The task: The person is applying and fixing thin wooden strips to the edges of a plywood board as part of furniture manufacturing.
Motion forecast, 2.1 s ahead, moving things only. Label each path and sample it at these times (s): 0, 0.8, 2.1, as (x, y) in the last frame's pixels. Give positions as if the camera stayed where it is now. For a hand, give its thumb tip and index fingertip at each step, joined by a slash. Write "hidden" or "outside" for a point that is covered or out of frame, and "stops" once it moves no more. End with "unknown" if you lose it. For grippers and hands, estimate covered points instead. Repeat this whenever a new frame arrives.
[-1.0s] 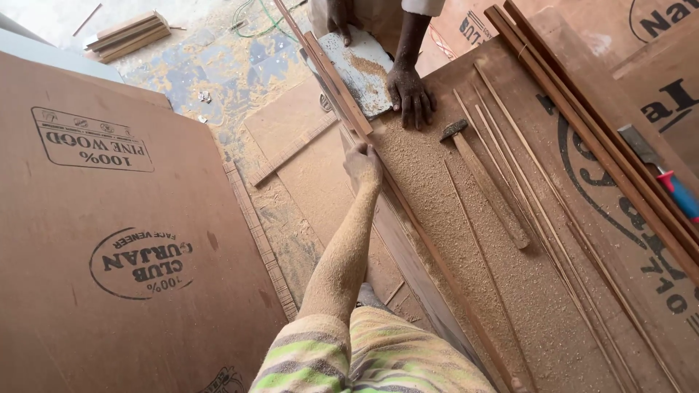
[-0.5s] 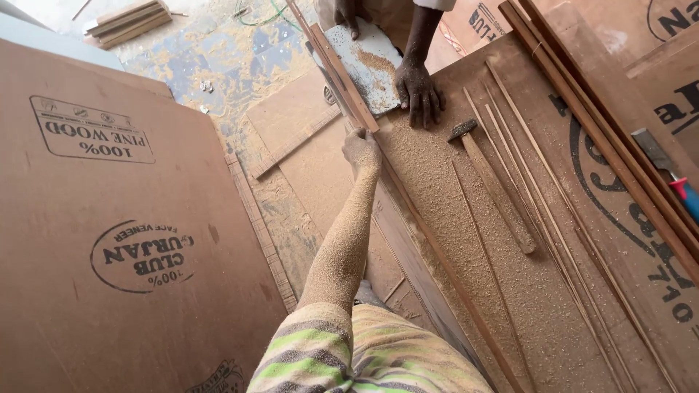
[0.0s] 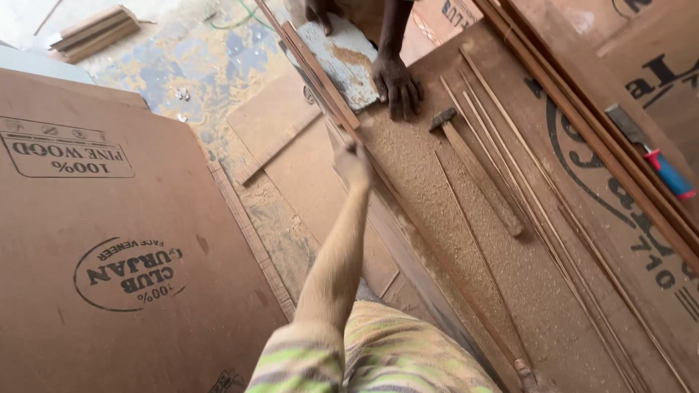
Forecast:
long thin wooden strip: (388, 191) (381, 174) (369, 156)
left hand: (360, 146)/(358, 143) (357, 119)/(355, 117) (358, 131)/(357, 126)

